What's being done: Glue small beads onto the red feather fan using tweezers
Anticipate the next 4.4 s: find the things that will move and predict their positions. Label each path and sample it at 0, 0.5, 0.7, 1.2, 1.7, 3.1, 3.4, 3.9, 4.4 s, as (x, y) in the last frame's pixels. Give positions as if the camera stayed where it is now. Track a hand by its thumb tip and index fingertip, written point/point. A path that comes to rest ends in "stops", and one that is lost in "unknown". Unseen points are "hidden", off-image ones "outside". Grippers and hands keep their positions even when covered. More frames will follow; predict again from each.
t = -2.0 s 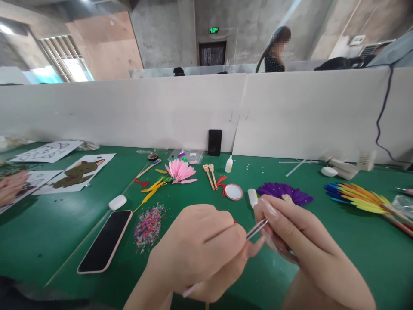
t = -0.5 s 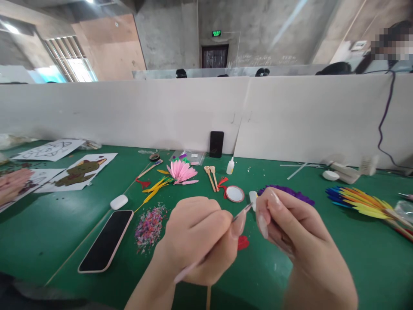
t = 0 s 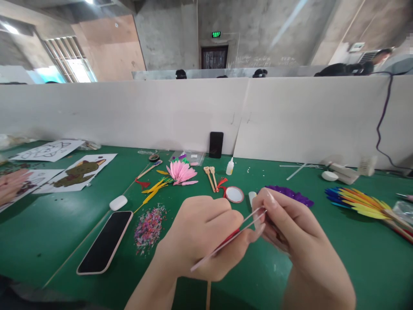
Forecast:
pink tweezers: (228, 239) (237, 234) (236, 234) (220, 227) (230, 233) (206, 183) (203, 192) (190, 207) (189, 207)
left hand: (244, 227)/(236, 242) (260, 245)/(248, 233) (265, 248)/(249, 230) (253, 230)/(239, 229) (252, 236)/(238, 239) (218, 169)/(221, 196) (216, 181)/(214, 199) (198, 199)/(194, 215) (197, 201)/(194, 217)
right hand: (260, 194)/(263, 223) (274, 193)/(274, 215) (274, 196)/(271, 210) (271, 189)/(263, 210) (262, 195)/(262, 228) (274, 188)/(266, 202) (273, 227)/(275, 242) (220, 280)/(227, 283) (215, 273)/(222, 267)

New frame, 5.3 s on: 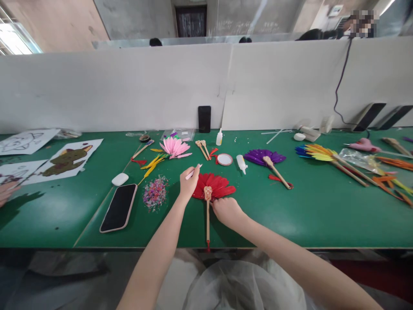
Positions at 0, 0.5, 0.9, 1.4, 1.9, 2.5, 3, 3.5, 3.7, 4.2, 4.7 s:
pink tweezers: (193, 172) (193, 172) (192, 172) (193, 173) (199, 173) (214, 184) (218, 187) (216, 173) (216, 160) (221, 159) (216, 158)
left hand: (200, 166)/(197, 180) (199, 166)/(196, 180) (198, 166)/(195, 180) (201, 167)/(196, 180) (209, 168)/(208, 179) (231, 183)/(224, 190) (229, 184)/(222, 197) (232, 166)/(225, 184) (227, 152)/(222, 174) (231, 152)/(225, 170) (226, 151)/(220, 168)
right hand: (213, 210)/(214, 203) (214, 214)/(214, 207) (207, 262)/(209, 261) unknown

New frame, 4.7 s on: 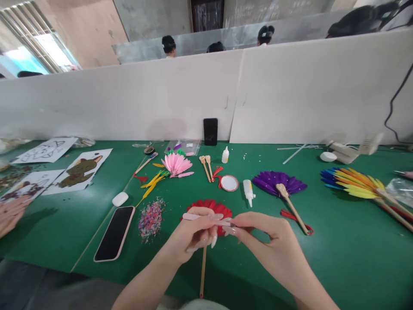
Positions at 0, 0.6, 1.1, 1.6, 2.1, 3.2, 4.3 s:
pink tweezers: (207, 220) (207, 220) (209, 205) (207, 188) (187, 170) (199, 178) (215, 208)
glue bottle with yellow label and wide white cap: (248, 191) (248, 191) (248, 191) (247, 190) (248, 174) (254, 178) (248, 208)
left hand: (219, 215)/(211, 235) (216, 211)/(211, 234) (219, 198)/(221, 216) (214, 180)/(216, 195) (191, 163)/(196, 172) (204, 174)/(205, 186) (216, 202)/(216, 217)
right hand: (230, 227)/(226, 232) (233, 230)/(228, 232) (245, 209)/(251, 190) (246, 189)/(251, 187) (243, 168)/(239, 173) (275, 164)/(260, 170) (263, 183)/(258, 200)

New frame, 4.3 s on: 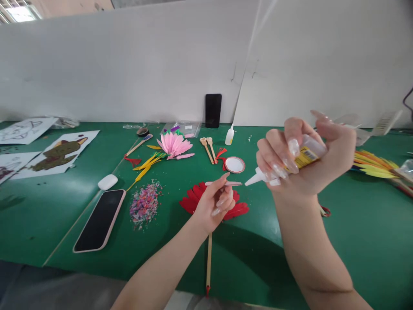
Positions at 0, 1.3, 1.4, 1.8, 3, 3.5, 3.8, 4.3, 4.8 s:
pink tweezers: (223, 183) (218, 180) (216, 178) (188, 167) (145, 191) (144, 189) (146, 190) (147, 189) (150, 179)
glue bottle with yellow label and wide white cap: (292, 161) (285, 150) (289, 149) (293, 154) (315, 165) (310, 162) (314, 163) (313, 162) (291, 184)
left hand: (225, 177)/(227, 193) (220, 172)/(222, 188) (219, 170)/(220, 187) (198, 162)/(192, 180) (153, 188)/(147, 206) (153, 191)/(148, 195) (155, 190)/(149, 200) (156, 189)/(151, 194) (162, 174)/(154, 193)
right hand: (326, 113)/(308, 149) (314, 103)/(313, 129) (318, 103)/(316, 127) (318, 108)/(322, 131) (318, 117)/(323, 140) (317, 115)/(321, 139) (325, 109)/(325, 143) (320, 111)/(324, 140) (255, 137)/(261, 145)

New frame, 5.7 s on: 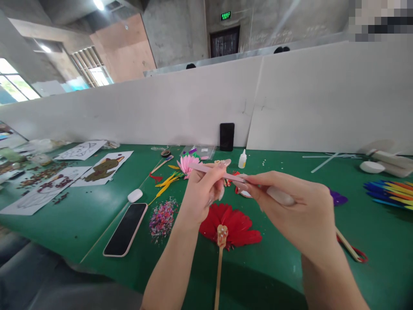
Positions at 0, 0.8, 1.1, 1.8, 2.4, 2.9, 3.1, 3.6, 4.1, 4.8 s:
pink tweezers: (219, 173) (219, 173) (224, 173) (226, 174) (227, 175) (228, 177) (228, 178) (230, 182) (222, 190) (216, 196)
glue bottle with yellow label and wide white cap: (272, 193) (279, 196) (299, 194) (295, 195) (296, 196) (300, 199) (300, 199) (301, 205) (268, 197) (287, 210)
left hand: (227, 165)/(216, 194) (226, 165)/(232, 193) (233, 165)/(235, 191) (238, 166)/(239, 188) (240, 169)/(241, 191) (242, 172)/(243, 198) stops
right hand: (243, 185)/(241, 186) (251, 187)/(246, 188) (273, 174)/(271, 171) (260, 182)/(258, 184) (261, 184)/(260, 184) (266, 188)/(264, 190) (267, 187)/(263, 188) (290, 172)/(286, 176) (265, 181)/(273, 172) (305, 193)/(281, 199)

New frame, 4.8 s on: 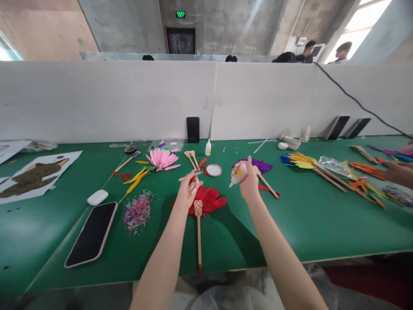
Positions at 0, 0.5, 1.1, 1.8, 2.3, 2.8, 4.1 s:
pink tweezers: (190, 176) (202, 179) (210, 182) (208, 180) (208, 179) (208, 180) (201, 160)
glue bottle with yellow label and wide white cap: (239, 173) (247, 151) (247, 153) (248, 152) (239, 154) (238, 154) (235, 161)
left hand: (196, 171)/(195, 182) (207, 175)/(206, 185) (212, 178)/(211, 188) (209, 177)/(212, 185) (207, 176)/(212, 183) (208, 176)/(212, 184) (209, 156)/(209, 164)
right hand: (247, 159)/(235, 168) (260, 126)/(252, 142) (252, 134)/(252, 135) (251, 137)/(255, 143) (241, 139)/(245, 145) (240, 138)/(245, 143) (242, 150)/(237, 151)

